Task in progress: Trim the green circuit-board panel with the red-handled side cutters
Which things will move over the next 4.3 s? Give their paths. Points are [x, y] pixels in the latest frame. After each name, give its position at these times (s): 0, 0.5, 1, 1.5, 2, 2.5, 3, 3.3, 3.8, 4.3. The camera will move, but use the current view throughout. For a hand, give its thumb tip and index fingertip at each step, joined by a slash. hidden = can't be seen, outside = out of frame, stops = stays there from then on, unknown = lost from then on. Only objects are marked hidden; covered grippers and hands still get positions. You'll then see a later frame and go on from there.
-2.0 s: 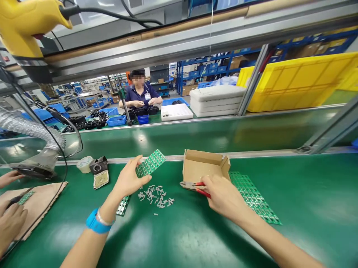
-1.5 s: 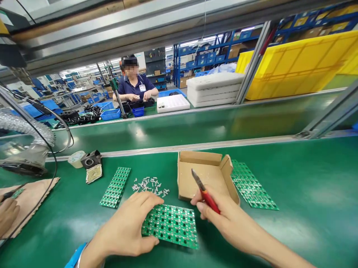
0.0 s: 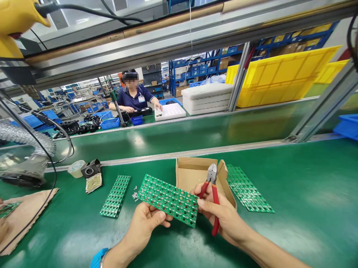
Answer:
green circuit-board panel: [168, 199] [168, 204] [159, 217] [154, 195] [159, 192] [141, 193] [145, 195] [145, 198] [145, 197] [144, 195]
red-handled side cutters: [211, 193] [208, 195] [201, 208] [244, 178] [223, 211] [192, 205] [193, 211] [193, 214] [192, 210] [194, 210]
shallow cardboard tray: [203, 182] [203, 182] [203, 182] [203, 184] [189, 203] [185, 197] stops
left hand: [166, 212]/[164, 209] [165, 215]/[166, 212] [167, 244]/[168, 197] [156, 207]/[159, 184] [160, 195]/[156, 182] [144, 202]/[144, 186] [154, 202]/[143, 187] [156, 204]/[142, 191] [155, 203]/[142, 190] [156, 200]/[145, 187]
right hand: [197, 199]/[196, 193] [196, 199]/[193, 196] [188, 216]/[187, 210] [232, 183]/[241, 187] [218, 217]/[217, 214] [204, 207]/[193, 202] [202, 212]/[195, 214] [205, 217]/[197, 219] [201, 212]/[191, 210] [205, 217]/[193, 214]

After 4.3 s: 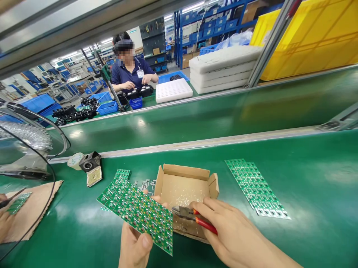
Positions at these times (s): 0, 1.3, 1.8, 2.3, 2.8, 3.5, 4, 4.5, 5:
red-handled side cutters: [195, 216] [195, 221] [195, 221] [194, 221] [195, 222] [193, 224] [193, 222] [194, 221] [194, 225]
left hand: [148, 231]/[140, 195] [152, 233]/[141, 196] [149, 231]/[141, 195] [151, 232]/[142, 194] [143, 224]/[138, 194] [149, 225]/[142, 192] [153, 223]/[141, 196] [151, 227]/[143, 195] [155, 224]/[144, 194]
right hand: [208, 226]/[194, 219] [207, 229]/[197, 227] [206, 228]/[192, 221] [208, 227]/[197, 225] [205, 228]/[191, 222] [205, 230]/[199, 231] [205, 229]/[193, 225] [206, 228]/[196, 225] [205, 232]/[192, 227]

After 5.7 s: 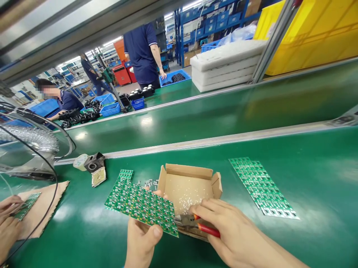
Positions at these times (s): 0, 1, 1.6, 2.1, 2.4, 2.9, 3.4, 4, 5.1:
green circuit-board panel: [143, 206] [141, 204] [141, 204] [144, 207] [149, 212] [149, 217] [149, 217] [150, 215] [150, 213]
red-handled side cutters: [197, 223] [197, 227] [197, 226] [199, 213] [198, 212] [198, 213] [197, 214] [197, 213] [197, 218]
left hand: [158, 223]/[150, 195] [156, 219]/[146, 191] [159, 219]/[153, 194] [157, 224]/[142, 191] [163, 237]/[144, 193] [163, 246]/[153, 195] [165, 244]/[159, 197] [165, 242]/[157, 195] [165, 239]/[156, 201]
right hand: [209, 229]/[196, 226] [208, 231]/[202, 232] [209, 230]/[198, 230] [211, 223]/[196, 215] [210, 222]/[194, 211] [210, 221]/[193, 210] [211, 221]/[197, 215] [210, 223]/[194, 212] [208, 222]/[200, 223]

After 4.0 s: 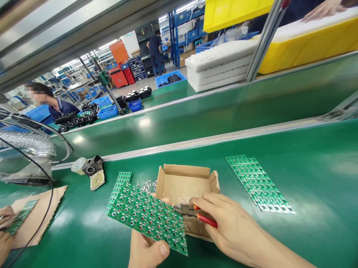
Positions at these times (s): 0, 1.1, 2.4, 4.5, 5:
green circuit-board panel: [149, 217] [149, 215] [142, 211] [150, 212] [146, 211]
red-handled side cutters: [196, 213] [196, 218] [199, 211] [205, 219] [207, 210]
left hand: [164, 243]/[156, 196] [164, 240]/[155, 202] [148, 225]/[145, 195] [153, 226]/[154, 199] [155, 226]/[149, 195]
right hand: [209, 222]/[193, 211] [207, 221]/[199, 222] [213, 220]/[195, 211] [216, 219]/[191, 198] [215, 225]/[189, 195]

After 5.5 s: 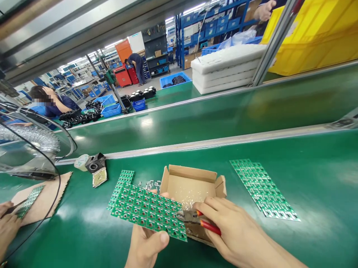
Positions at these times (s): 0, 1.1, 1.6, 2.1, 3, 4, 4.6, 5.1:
red-handled side cutters: [200, 219] [202, 217] [200, 220] [202, 222] [200, 226] [199, 224] [200, 227] [201, 227]
left hand: [166, 229]/[153, 195] [167, 231]/[148, 195] [167, 233]/[153, 197] [166, 229]/[146, 194] [169, 229]/[150, 195] [170, 229]/[151, 196] [169, 227]/[153, 195] [169, 226]/[150, 195]
right hand: [207, 220]/[196, 215] [211, 221]/[204, 221] [208, 223]/[201, 223] [210, 223]/[204, 222] [210, 229]/[207, 232] [209, 227]/[202, 227] [210, 230]/[201, 227] [212, 231]/[207, 231]

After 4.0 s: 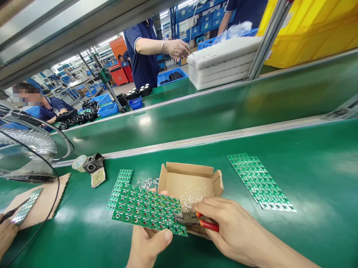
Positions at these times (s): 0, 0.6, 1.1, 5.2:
red-handled side cutters: [199, 220] [199, 223] [201, 223] [198, 213]
right hand: [208, 222]/[201, 223] [209, 226]/[201, 223] [211, 226]/[207, 227] [208, 213]/[199, 212]

